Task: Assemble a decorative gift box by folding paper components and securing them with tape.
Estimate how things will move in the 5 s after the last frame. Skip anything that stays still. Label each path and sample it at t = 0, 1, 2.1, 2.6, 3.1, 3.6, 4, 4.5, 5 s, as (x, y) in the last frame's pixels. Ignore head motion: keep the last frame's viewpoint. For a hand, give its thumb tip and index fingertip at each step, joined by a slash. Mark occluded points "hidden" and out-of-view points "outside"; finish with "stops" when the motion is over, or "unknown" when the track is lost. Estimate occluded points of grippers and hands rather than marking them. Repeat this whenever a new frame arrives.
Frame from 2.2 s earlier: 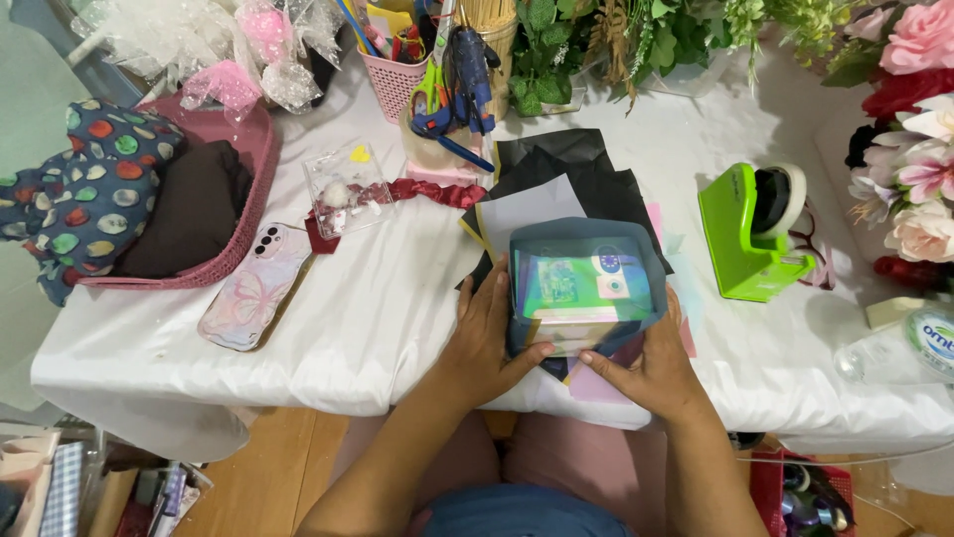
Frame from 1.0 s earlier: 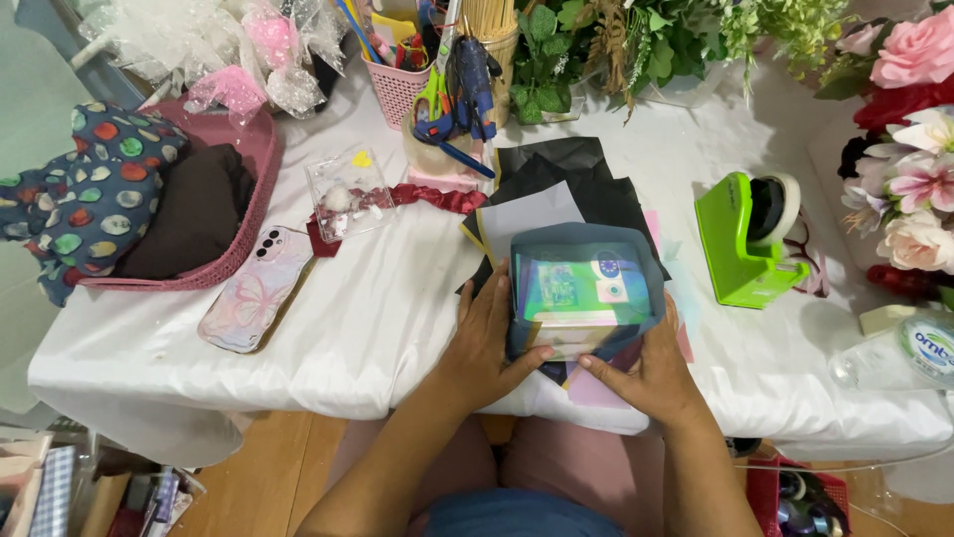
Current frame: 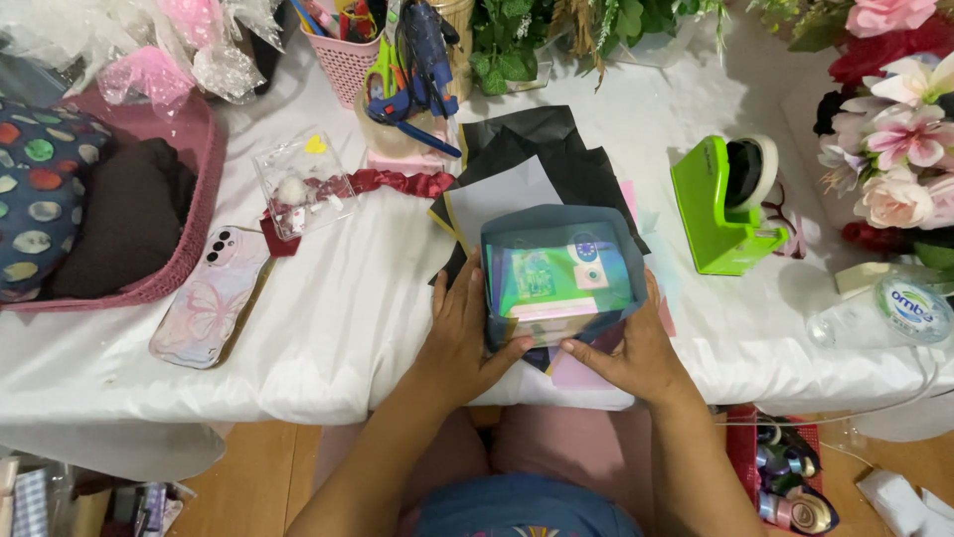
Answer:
box wrapped in blue paper: (560, 274) (495, 248) (521, 258) (524, 256) (521, 262) (512, 259) (515, 262) (516, 260) (509, 237)
translucent lilac paper sheet: hidden (580, 327) (582, 329) (585, 315) (581, 325) (580, 272) (581, 269) (581, 272) (577, 276)
left hand: (532, 344)/(475, 265) (504, 325)/(388, 258) (515, 327)/(422, 251) (518, 327)/(434, 256) (513, 333)/(435, 263) (506, 329)/(423, 269) (508, 333)/(426, 271) (511, 331)/(430, 270) (512, 315)/(401, 255)
right hand: (566, 346)/(605, 272) (552, 363)/(617, 260) (555, 359)/(590, 291) (621, 353)/(654, 286) (589, 380)/(611, 294) (616, 327)/(593, 305) (576, 357)/(585, 300) (581, 356)/(587, 301) (580, 336)/(593, 296)

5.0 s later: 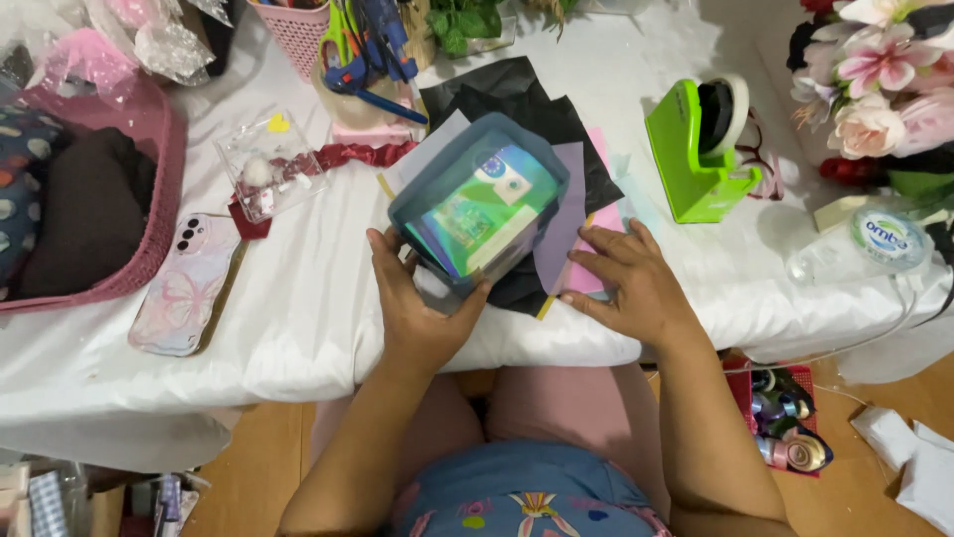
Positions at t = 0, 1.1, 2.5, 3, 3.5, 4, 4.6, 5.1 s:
box wrapped in blue paper: (479, 201) (499, 223) (522, 223) (519, 227) (525, 231) (524, 230) (533, 236) (535, 234)
left hand: (490, 281)/(368, 228) (538, 317)/(404, 253) (526, 309)/(502, 257) (541, 307)/(515, 283) (532, 290)/(512, 288) (526, 282)/(510, 289) (532, 285)/(508, 251) (517, 282)/(465, 247)
right hand: (562, 297)/(572, 256) (550, 300)/(560, 252) (550, 296)/(605, 248) (535, 294)/(549, 273) (555, 287)/(566, 287) (568, 288)/(603, 279) (577, 281)/(586, 284) (581, 275)/(592, 283)

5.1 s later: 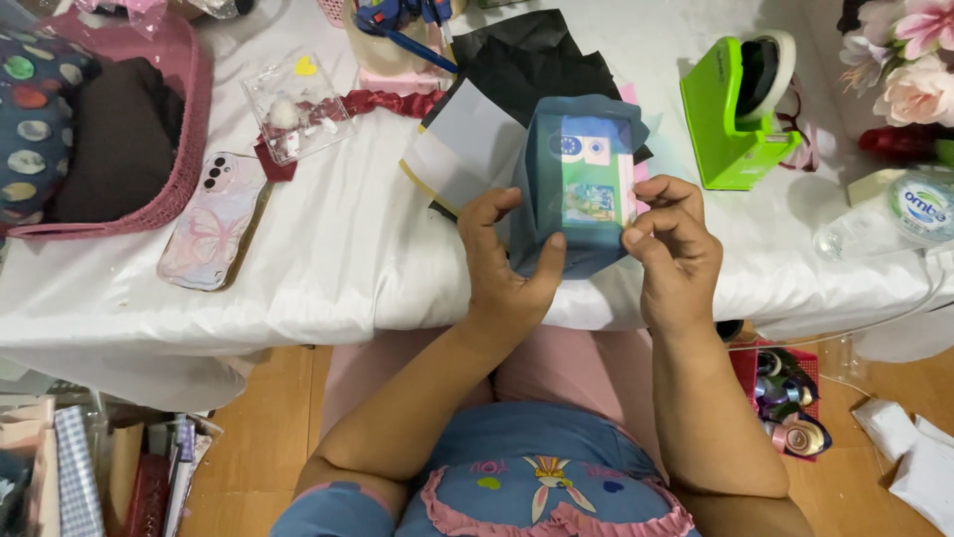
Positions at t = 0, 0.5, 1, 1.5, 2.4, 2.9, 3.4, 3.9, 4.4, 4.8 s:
piece of clear tape: hidden hidden hidden hidden hidden hidden (793, 143) (778, 150) (696, 193) (624, 232)
left hand: (558, 233)/(508, 192) (539, 239)/(505, 168) (539, 237)/(488, 166) (581, 265)/(607, 242) (602, 240)/(612, 241) (608, 245)/(615, 248) (609, 249)/(611, 248) (606, 242)/(609, 245) (605, 242)/(612, 247) (580, 254)/(610, 243)
right hand: (624, 231)/(633, 240) (619, 231)/(631, 231) (614, 235)/(644, 195) (620, 229)/(648, 187) (787, 120)/(779, 137) (800, 123)/(807, 126) (821, 143)/(813, 141) (784, 157)/(778, 156) (699, 193)/(705, 195) (628, 228)/(628, 227)

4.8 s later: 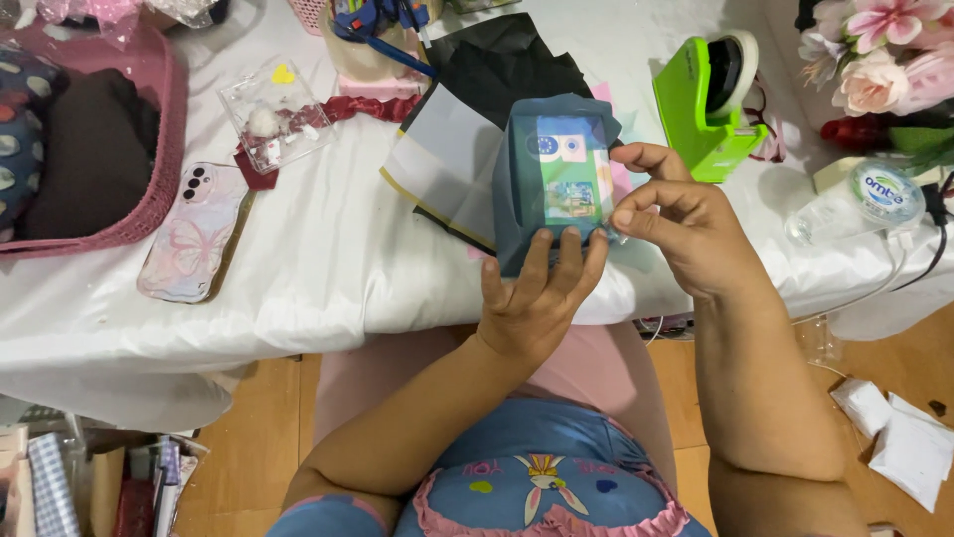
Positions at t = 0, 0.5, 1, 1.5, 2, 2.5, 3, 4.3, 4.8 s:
piece of clear tape: (611, 224) (594, 215) (591, 207) hidden hidden hidden hidden hidden hidden
piece of clear tape: hidden hidden hidden hidden hidden (756, 132) (741, 146) (550, 232) (539, 234)
left hand: (569, 247)/(598, 235) (567, 246)/(596, 230) (570, 241)/(595, 228) (584, 234)/(596, 230) (577, 246)/(601, 233) (580, 247)/(597, 237) (576, 248)/(597, 231) (543, 262)/(551, 250) (544, 267)/(548, 248)
right hand: (614, 219)/(614, 218) (596, 213)/(603, 202) (584, 203)/(619, 130) (776, 106)/(792, 89) (760, 105)/(755, 111) (761, 139)/(775, 134) (744, 147)/(749, 155) (560, 237)/(559, 235) (549, 230)/(548, 232)

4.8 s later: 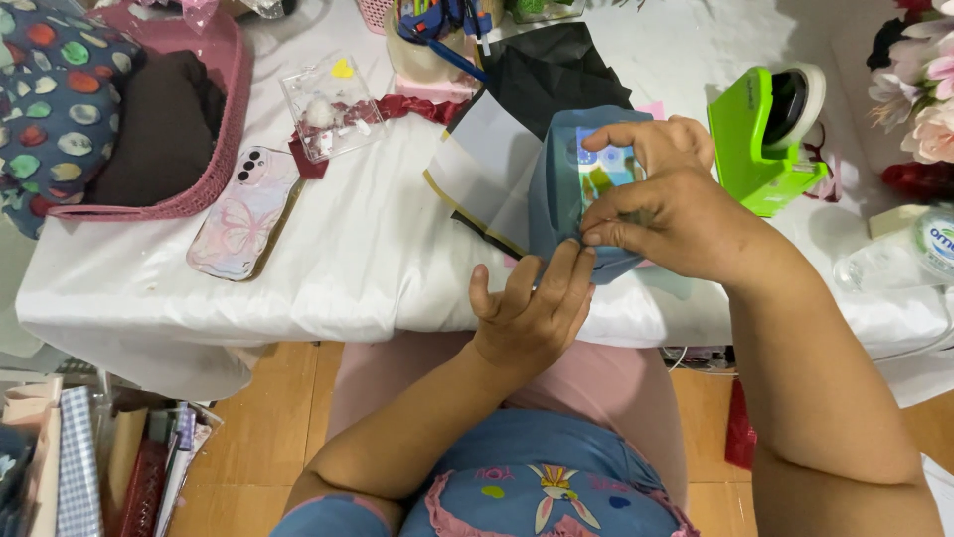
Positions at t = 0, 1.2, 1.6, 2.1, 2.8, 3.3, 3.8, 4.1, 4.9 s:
box wrapped in blue paper: (589, 191) (589, 189) (599, 176) (636, 179) (596, 198) (599, 199) stops
left hand: (579, 271)/(587, 252) (582, 272)/(587, 253) (593, 281)/(585, 248) (588, 291)/(575, 266) (572, 290)/(549, 238) (580, 290)/(547, 226) (584, 296)/(531, 208) (585, 294)/(532, 206) (586, 297)/(537, 213)
right hand: (589, 236)/(587, 237) (583, 228)/(586, 236) (574, 226)/(572, 187) (671, 236)/(724, 164) (660, 277)/(702, 191) (638, 285)/(685, 198) (631, 288)/(683, 198) (633, 288)/(679, 200) (619, 295)/(679, 202)

